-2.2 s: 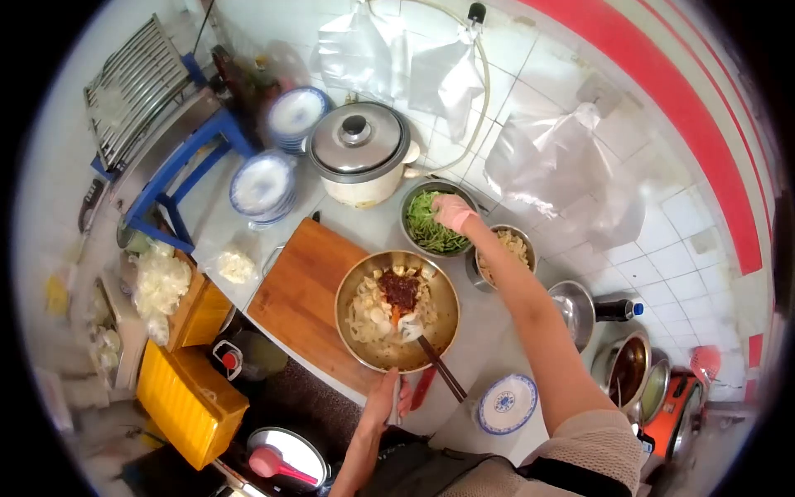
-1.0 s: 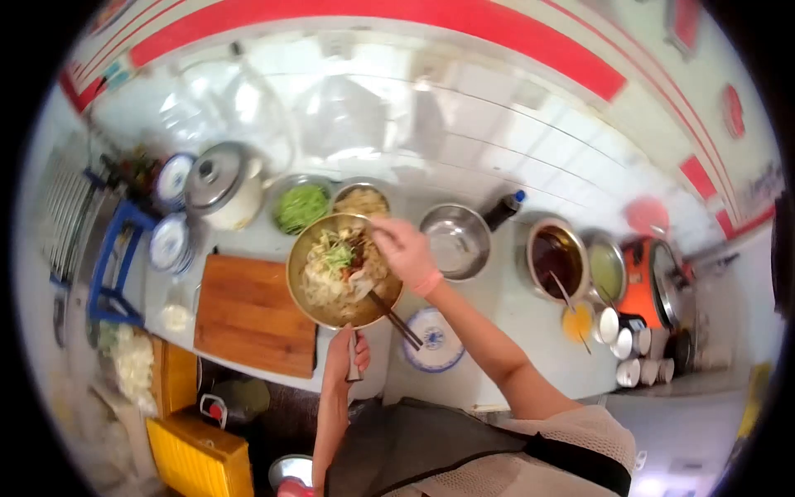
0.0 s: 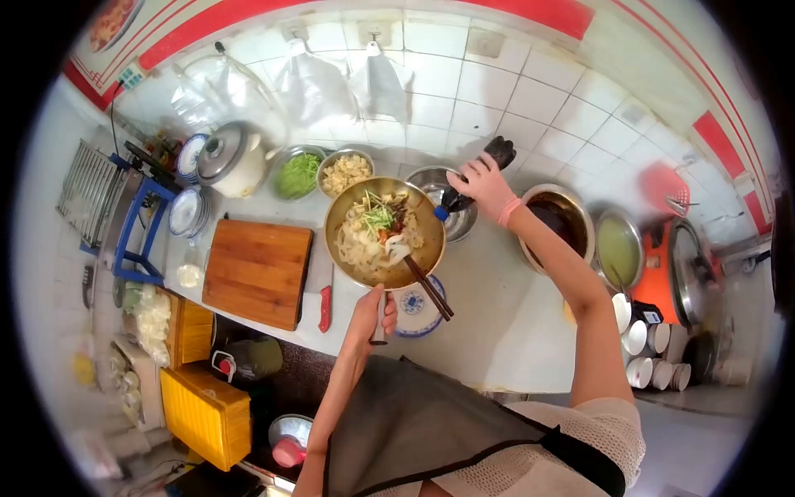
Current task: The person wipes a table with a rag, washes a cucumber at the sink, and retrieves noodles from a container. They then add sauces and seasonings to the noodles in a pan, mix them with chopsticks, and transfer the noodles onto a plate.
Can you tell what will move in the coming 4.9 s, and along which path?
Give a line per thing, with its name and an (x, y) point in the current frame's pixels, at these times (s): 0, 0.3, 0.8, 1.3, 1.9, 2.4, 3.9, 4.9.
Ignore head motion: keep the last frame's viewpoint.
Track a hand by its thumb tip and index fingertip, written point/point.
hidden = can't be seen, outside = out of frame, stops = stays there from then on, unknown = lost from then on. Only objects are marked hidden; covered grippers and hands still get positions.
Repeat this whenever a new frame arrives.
gold metal pan with handle: (384, 234) (401, 255) (370, 278) (448, 263) (592, 288) (617, 290) (623, 301) (629, 320)
dark sauce bottle with blue cap: (477, 175) (495, 162) (495, 176) stops
small metal ladle: (617, 278) (617, 278) (617, 278) (617, 278) (641, 275) (643, 282) (647, 284) (653, 333)
wide noodles with sauce: (376, 236) (396, 257) (366, 283) (443, 266) (590, 289) (613, 291) (619, 302) (625, 322)
left hand: (380, 286)/(390, 299) (400, 308)/(412, 321) (381, 327)/(393, 337) (425, 314)/(434, 328) (571, 334)/(574, 346) (597, 328)/(598, 339) (606, 329)/(605, 340) (608, 346)/(606, 358)
right hand: (477, 188)/(452, 175) (485, 165)/(498, 149) (462, 235)/(470, 221) (601, 316)/(602, 316) (635, 271)/(632, 270) (636, 278)/(634, 276) (641, 292)/(644, 286) (638, 350)/(641, 344)

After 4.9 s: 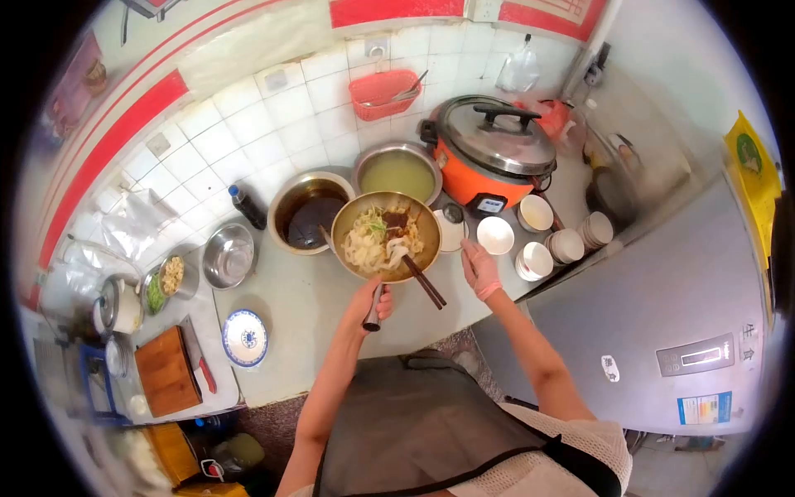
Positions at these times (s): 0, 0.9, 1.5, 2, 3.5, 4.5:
gold metal pan with handle: (385, 236) (391, 247) (233, 333) (206, 357) (221, 349) (215, 358)
pair of dark chopsticks: (424, 282) (424, 282) (248, 369) (168, 381) (211, 326) (217, 322)
small metal ladle: (456, 224) (429, 179) (374, 224) stops
wide noodles with sauce: (380, 241) (386, 252) (230, 339) (204, 361) (216, 350) (219, 362)
left hand: (379, 276)/(385, 288) (381, 291)/(388, 302) (263, 364)/(274, 369) (233, 379)/(242, 382) (243, 375)/(253, 378) (243, 380)/(251, 383)
right hand: (464, 250)/(464, 243) (453, 227)/(448, 218) (283, 346)/(281, 328) (192, 362)/(188, 350) (216, 327)/(221, 330) (225, 323)/(229, 324)

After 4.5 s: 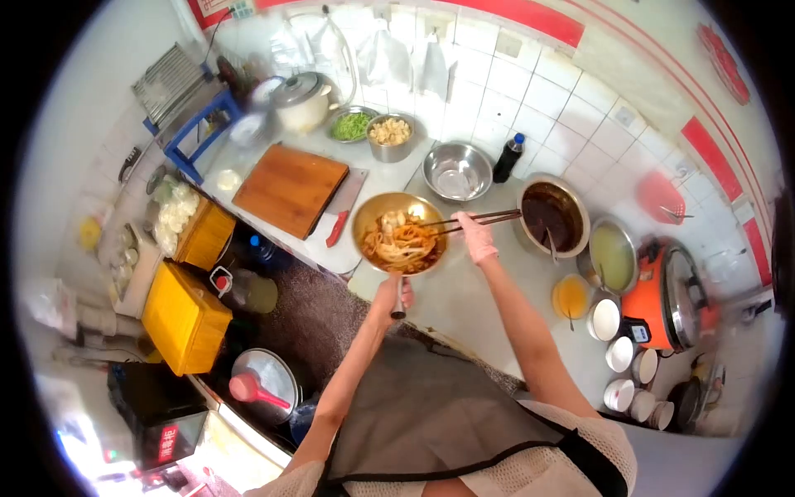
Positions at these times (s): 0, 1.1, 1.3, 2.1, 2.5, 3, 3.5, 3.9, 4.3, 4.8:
gold metal pan with handle: (399, 234) (400, 234) (397, 236) (413, 239) (397, 240) (406, 240) (418, 238) (416, 240) (401, 237) (422, 233)
pair of dark chopsticks: (470, 221) (472, 224) (461, 235) (462, 238) (481, 233) (460, 236) (483, 221) (449, 228) (460, 233) (489, 222)
wide noodles with sauce: (399, 240) (400, 242) (403, 241) (411, 239) (399, 244) (406, 244) (414, 239) (413, 243) (401, 246) (418, 232)
left hand: (404, 274)/(409, 284) (404, 274)/(410, 284) (403, 275)/(409, 284) (411, 278)/(417, 288) (404, 278)/(410, 288) (410, 281)/(415, 291) (416, 282)/(421, 293) (417, 284)/(423, 292) (405, 277)/(411, 287) (418, 277)/(424, 288)
right hand: (445, 222)/(442, 224) (456, 221)/(453, 224) (450, 227)/(446, 231) (447, 231)/(443, 234) (459, 230)/(453, 232) (444, 230)/(438, 233) (469, 205)/(456, 210) (429, 225)/(427, 228) (442, 228)/(434, 229) (476, 207)/(465, 212)

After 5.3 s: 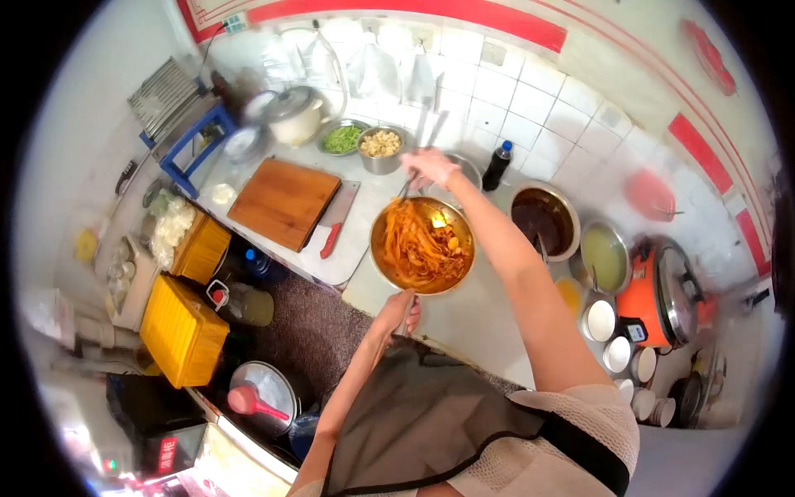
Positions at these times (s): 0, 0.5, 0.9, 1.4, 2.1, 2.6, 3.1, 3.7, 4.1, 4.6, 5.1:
gold metal pan with handle: (422, 245) (407, 244) (399, 241) (393, 243) (393, 243) (381, 244) (396, 243) (362, 238) (370, 243) (389, 237) (391, 240)
pair of dark chopsticks: (420, 152) (451, 221) (454, 210) (441, 217) (435, 214) (463, 224) (441, 224) (412, 224) (434, 228) (459, 232) (420, 264)
wide noodles with sauce: (419, 245) (403, 250) (396, 248) (389, 249) (387, 250) (382, 252) (394, 247) (356, 257) (366, 260) (382, 235) (384, 239)
left hand: (412, 290)/(415, 302) (404, 279)/(407, 288) (398, 280)/(402, 292) (396, 285)/(402, 295) (396, 284)/(405, 295) (386, 284)/(393, 295) (397, 287)/(404, 297) (372, 278)/(384, 294) (382, 284)/(392, 287) stops
right hand: (406, 163)/(411, 173) (429, 217)/(429, 221) (420, 216)/(421, 219) (412, 222)/(412, 223) (402, 226)/(401, 227) (428, 228)/(425, 233) (436, 220)/(427, 220) (372, 252)/(375, 250) (374, 253)/(377, 254) (431, 222)/(424, 223) (395, 249)/(396, 249)

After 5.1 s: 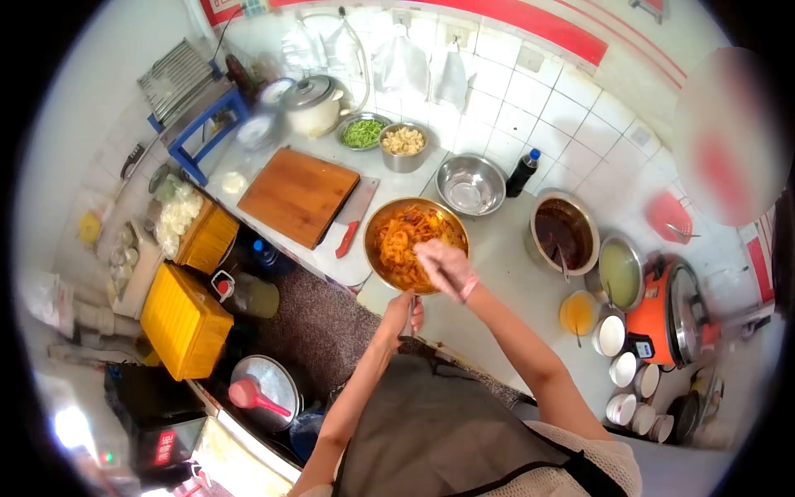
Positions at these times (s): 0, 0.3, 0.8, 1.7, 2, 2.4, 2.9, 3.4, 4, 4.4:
gold metal pan with handle: (416, 246) (404, 240) (467, 182) (474, 177) stops
pair of dark chopsticks: (440, 270) (437, 284) (491, 213) stops
wide noodles with sauce: (411, 246) (404, 245) (466, 185) (467, 177) stops
clear bag of pale noodles: (232, 183) (232, 183) (232, 183) (231, 181) (227, 178) (242, 177) (282, 167) (290, 182) (279, 176) (288, 186)
blue and white bowl: (276, 92) (276, 92) (276, 92) (276, 92) (273, 91) (252, 102) (288, 178) stops
left hand: (409, 289)/(415, 300) (398, 281)/(404, 293) (454, 208)/(457, 220) (236, 177)/(225, 181) (222, 178)/(219, 173) (231, 176)/(230, 175) (261, 164)/(264, 159) (278, 175)/(280, 171) (259, 171)/(258, 165) (261, 189)/(261, 186)
right hand: (424, 259)/(423, 257) (425, 264)/(425, 260) (550, 304)/(547, 298) (261, 109)/(262, 108) (273, 101)/(275, 102) (261, 102)/(259, 101) (291, 199)/(289, 190) (292, 170)/(296, 173) (274, 170)/(281, 176) (300, 166)/(298, 158)

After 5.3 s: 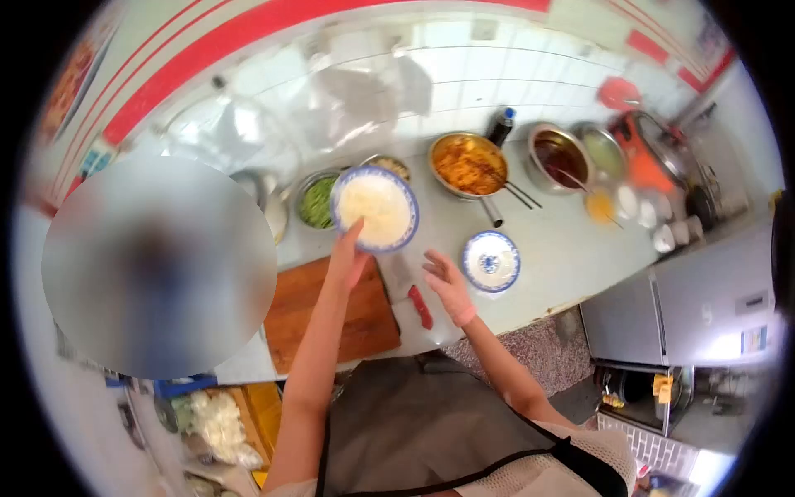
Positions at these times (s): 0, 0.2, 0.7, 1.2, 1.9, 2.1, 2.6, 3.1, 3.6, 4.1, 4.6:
clear bag of pale noodles: (374, 209) (443, 146) (382, 256) (208, 291) stops
blue and white bowl: (374, 209) (446, 146) (380, 256) (205, 293) stops
blue and white bowl: (196, 234) (196, 234) (196, 234) (196, 234) (195, 233) (191, 239) (325, 300) (347, 313) stops
clear bag of pale noodles: hidden hidden hidden (236, 459) (242, 439) (257, 430) (272, 344) (347, 320) (340, 323) (328, 324) (336, 319)
left hand: (364, 223)/(364, 212) (455, 172)/(441, 135) (351, 266)/(360, 259) (246, 453)/(248, 454) (241, 455)/(239, 454) (251, 441)/(248, 440) (261, 370)/(259, 367) (333, 328)/(331, 317) (314, 333)/(311, 327) (295, 334)/(290, 324) (325, 331)/(317, 312)
right hand: (426, 281)/(429, 257) (487, 304)/(487, 286) (412, 273)/(405, 258) (213, 290)/(214, 278) (198, 253)/(201, 251) (192, 255)/(195, 251) (337, 321)/(324, 312) (363, 305)/(362, 302) (353, 296)/(356, 294) (353, 313)/(354, 310) (359, 300)/(349, 290)

